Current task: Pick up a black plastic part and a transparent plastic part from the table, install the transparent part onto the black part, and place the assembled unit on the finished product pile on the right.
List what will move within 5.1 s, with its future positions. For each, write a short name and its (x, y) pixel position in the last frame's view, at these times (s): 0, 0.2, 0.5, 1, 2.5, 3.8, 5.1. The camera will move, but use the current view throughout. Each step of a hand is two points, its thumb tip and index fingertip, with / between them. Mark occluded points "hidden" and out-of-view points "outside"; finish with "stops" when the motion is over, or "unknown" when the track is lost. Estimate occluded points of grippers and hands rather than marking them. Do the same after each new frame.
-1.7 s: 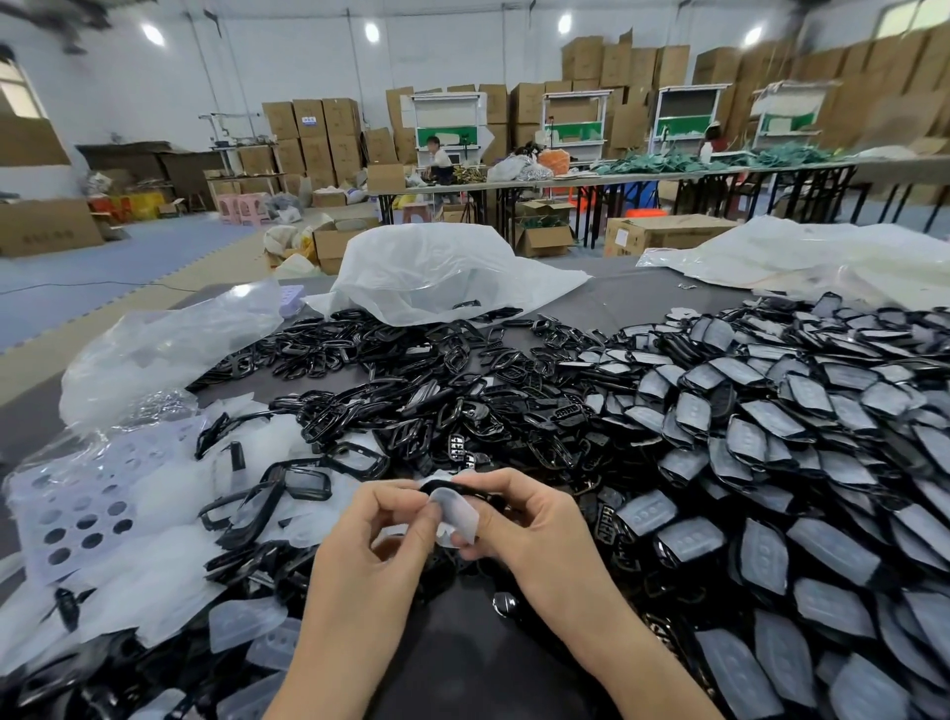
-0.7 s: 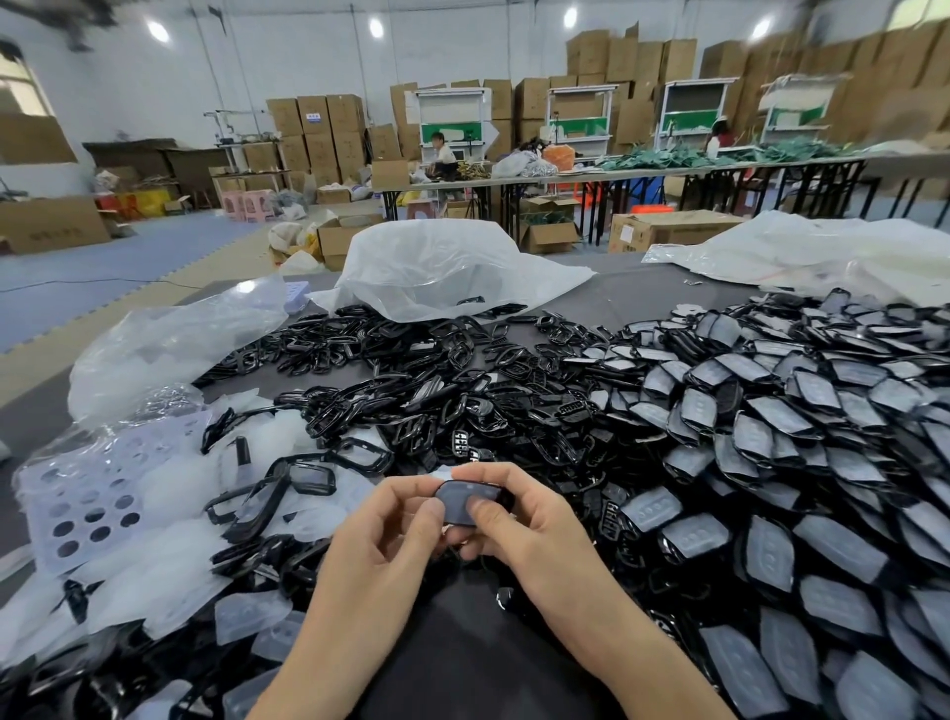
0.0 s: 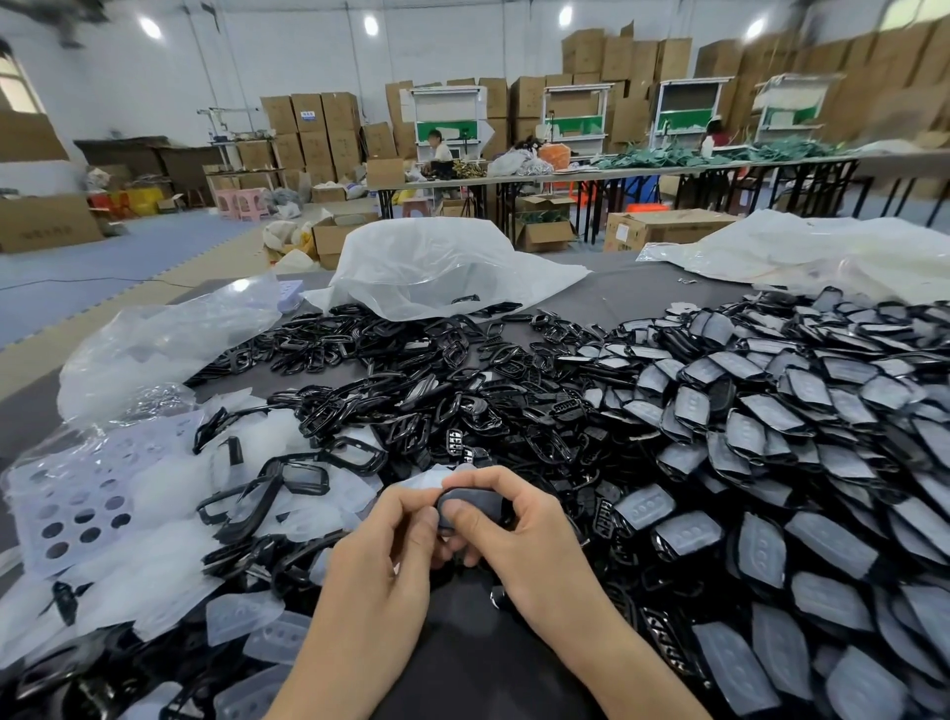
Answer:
black key fob shell: (473, 508) (473, 506) (471, 506) (476, 509) (485, 525) (645, 360) hidden
translucent button pad: (469, 508) (469, 506) (465, 507) (468, 510) (488, 529) (645, 359) hidden
left hand: (433, 514)/(459, 499) (440, 517)/(456, 509) (439, 513)/(450, 512) (443, 514)/(461, 515) (449, 510)/(478, 483) (460, 533)/(468, 496) (405, 504)/(389, 515)
right hand: (447, 507)/(436, 493) (452, 506)/(440, 495) (450, 496)/(446, 485) (459, 490)/(458, 493) (471, 506)/(486, 511) (649, 376)/(644, 344) (475, 491)/(466, 457)

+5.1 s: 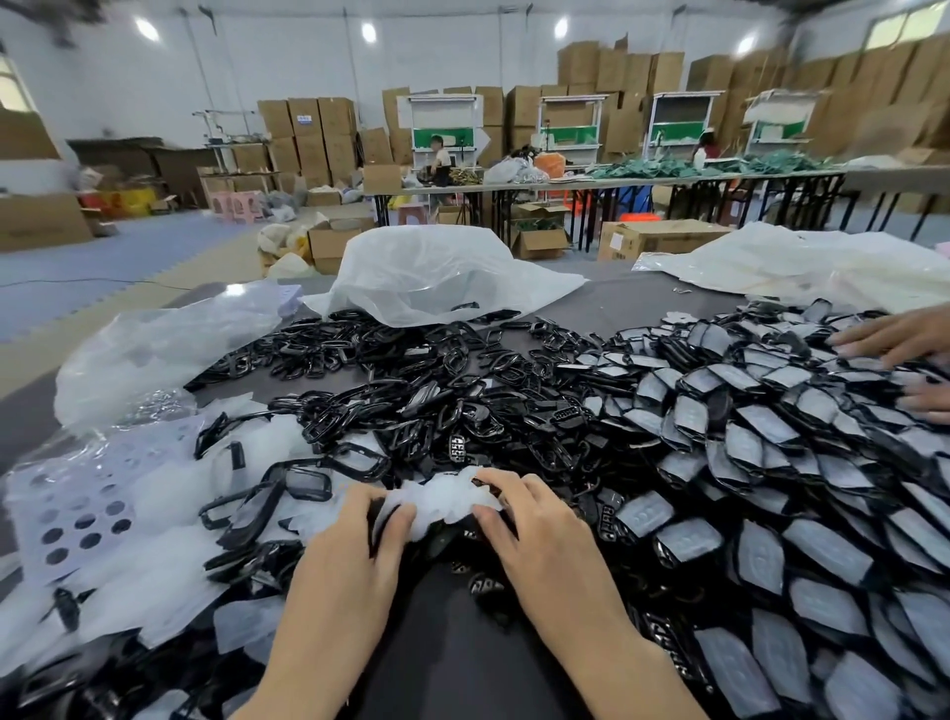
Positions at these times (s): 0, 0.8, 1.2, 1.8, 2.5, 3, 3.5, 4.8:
black key fob shell: hidden hidden hidden (489, 476) (466, 493) (437, 517) (466, 495) (470, 491)
black button insert: hidden hidden (373, 480) (449, 512) (448, 515) (441, 518) (463, 493) (464, 489)
left hand: (411, 510)/(395, 521) (326, 460)/(372, 462) (357, 473)/(365, 460) (430, 508)/(440, 501) (442, 515)/(457, 500) (433, 508)/(433, 473) (435, 514)/(433, 485) (445, 511)/(451, 498)
right hand: (480, 497)/(470, 464) (409, 436)/(401, 417) (392, 465)/(397, 447) (516, 477)/(499, 470) (500, 490)/(478, 462) (470, 507)/(444, 485) (477, 491)/(477, 479) (470, 499)/(470, 484)

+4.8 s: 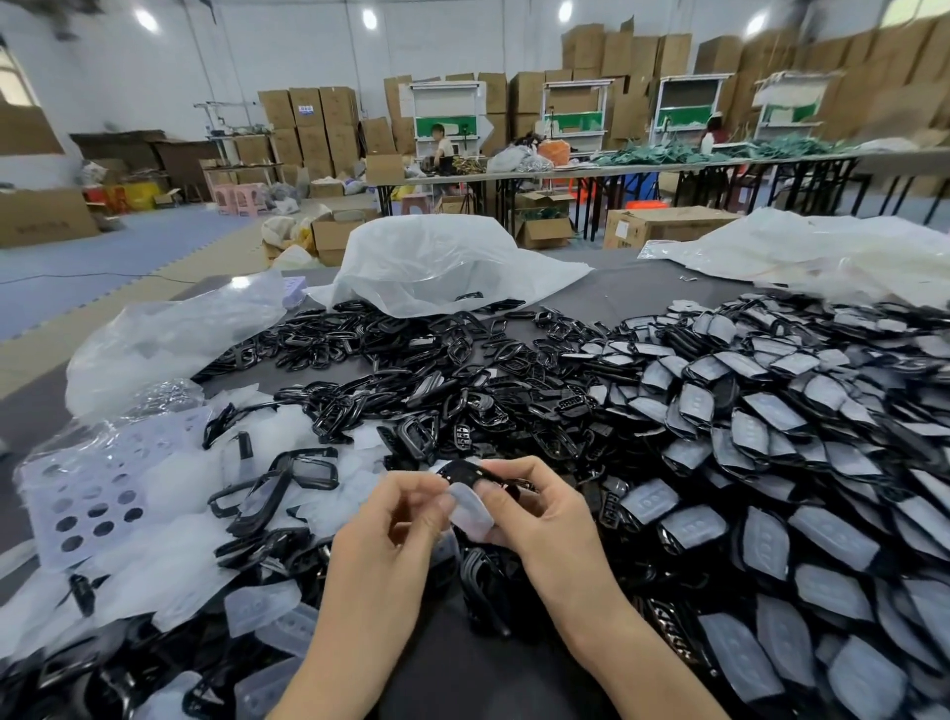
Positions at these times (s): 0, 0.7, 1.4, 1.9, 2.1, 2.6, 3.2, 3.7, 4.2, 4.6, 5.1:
black key fob shell: (475, 478) (452, 491) (474, 493) (495, 517) (494, 523) (517, 507) (474, 514) (638, 324) hidden hidden hidden
translucent button pad: (468, 511) (449, 491) (470, 493) (491, 520) (490, 527) (517, 510) (473, 516) (638, 324) hidden hidden hidden
left hand: (450, 498)/(456, 485) (428, 486)/(429, 478) (446, 501)/(456, 497) (462, 520)/(491, 513) (456, 514)/(491, 492) (506, 585)/(566, 552) (440, 500)/(463, 492) (468, 528)/(470, 470) (537, 629)/(530, 557) (455, 564)/(454, 546) (406, 487)/(426, 464)
right hand: (475, 486)/(474, 472) (462, 485)/(450, 467) (478, 478)/(460, 475) (461, 511)/(470, 507) (474, 511)/(484, 510) (504, 481)/(525, 493) (460, 495)/(458, 500) (655, 340)/(650, 309) (593, 413)/(595, 375) (490, 509)/(495, 483) (426, 545)/(422, 512)

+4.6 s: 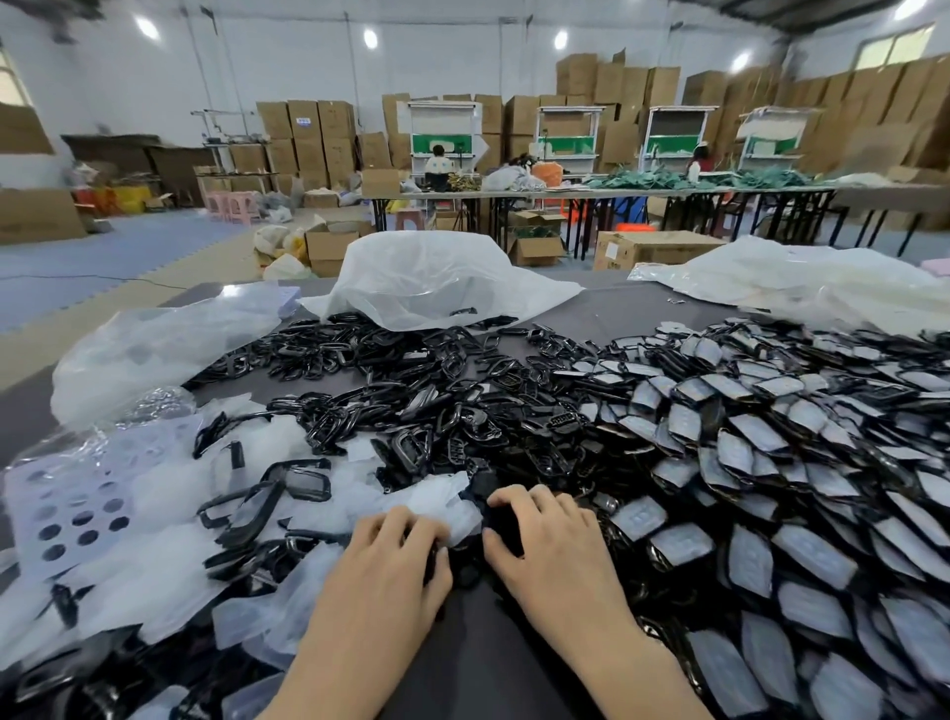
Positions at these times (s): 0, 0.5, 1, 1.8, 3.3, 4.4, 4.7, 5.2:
black key fob shell: hidden hidden (460, 508) (488, 493) (540, 488) (468, 511) (481, 502) (491, 496)
black button insert: hidden (420, 510) (391, 497) (445, 492) (540, 488) (462, 511) (475, 502) (486, 496)
left hand: (446, 579)/(446, 560) (401, 501)/(422, 478) (374, 487)/(388, 460) (423, 499)/(430, 498) (432, 552)/(440, 527) (410, 508)/(433, 499) (403, 503)/(437, 487) (442, 518)/(437, 487)
right hand: (482, 524)/(487, 498) (420, 559)/(417, 526) (446, 509)/(440, 515) (484, 494)/(486, 463) (520, 470)/(522, 458) (473, 504)/(465, 493) (482, 495)/(475, 482) (496, 487)/(486, 470)

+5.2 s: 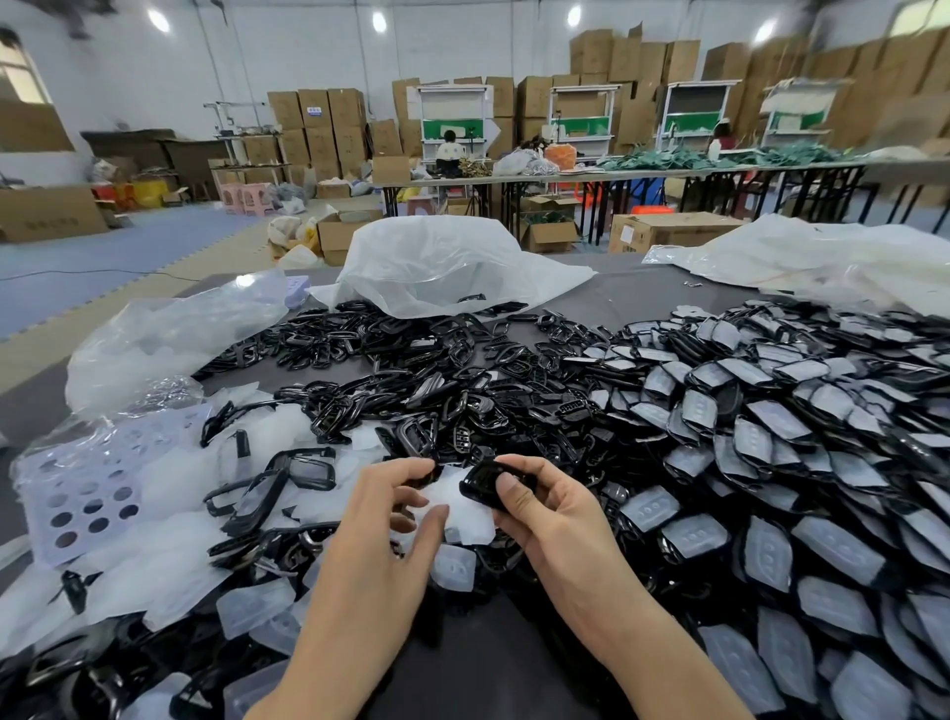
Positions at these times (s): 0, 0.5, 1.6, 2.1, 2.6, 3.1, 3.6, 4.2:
black key fob shell: (494, 485) (492, 491) (464, 500) (460, 513) (473, 510) (490, 504) (473, 506) (479, 513)
translucent button pad: hidden (393, 467) (459, 502) (452, 512) (464, 510) (484, 504) (467, 506) (475, 513)
left hand: (444, 508)/(438, 476) (377, 468)/(377, 468) (443, 500)/(438, 487) (461, 522)/(461, 493) (461, 515)/(462, 503) (446, 507)/(469, 489) (437, 504)/(466, 499) (445, 511)/(474, 501)
right hand: (499, 476)/(489, 459) (492, 482)/(481, 467) (465, 494)/(457, 477) (461, 499)/(453, 496) (465, 498)/(455, 493) (462, 506)/(470, 490) (473, 496)/(454, 486) (462, 498)/(465, 498)

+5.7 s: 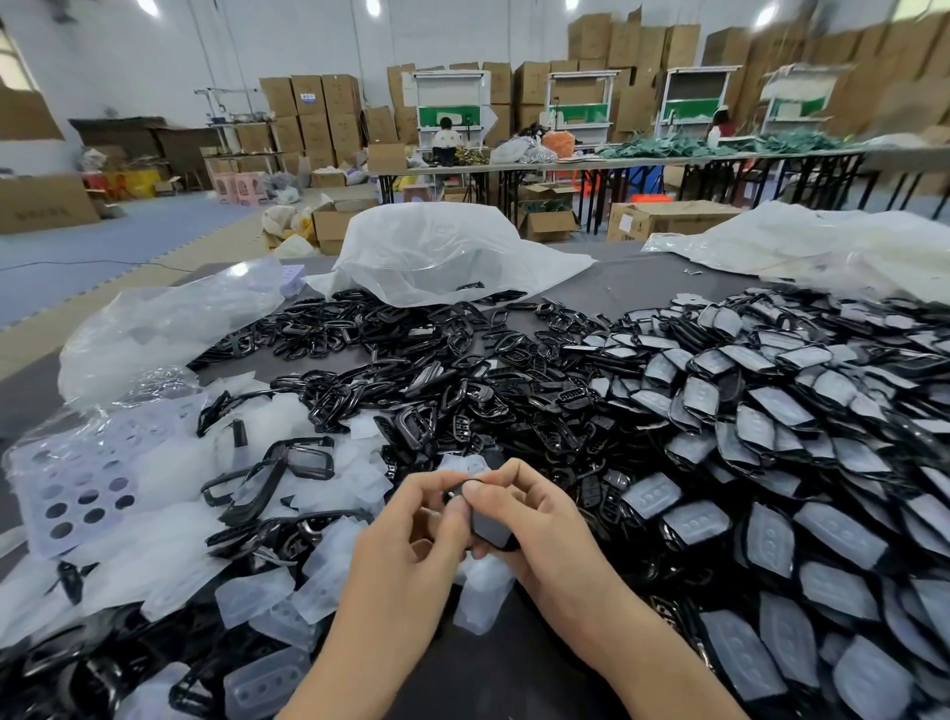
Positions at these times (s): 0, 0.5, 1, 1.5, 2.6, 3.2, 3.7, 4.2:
black key fob shell: (487, 517) (458, 493) (467, 494) (735, 337) hidden hidden hidden hidden
translucent button pad: (487, 520) (458, 493) (463, 494) (735, 336) hidden hidden hidden hidden
black button insert: hidden hidden hidden hidden hidden hidden (420, 467) (392, 440)
left hand: (464, 499)/(481, 488) (428, 486)/(443, 492) (431, 488)/(441, 490) (551, 612)/(538, 552) (409, 480)/(404, 453) (449, 503)/(428, 435) (393, 460)/(407, 469) (380, 456)/(390, 463)
right hand: (460, 490)/(473, 498) (484, 478)/(452, 462) (477, 483)/(451, 467) (744, 348)/(756, 326) (460, 491)/(446, 458) (457, 493)/(464, 497) (442, 457)/(438, 427) (413, 439)/(417, 423)

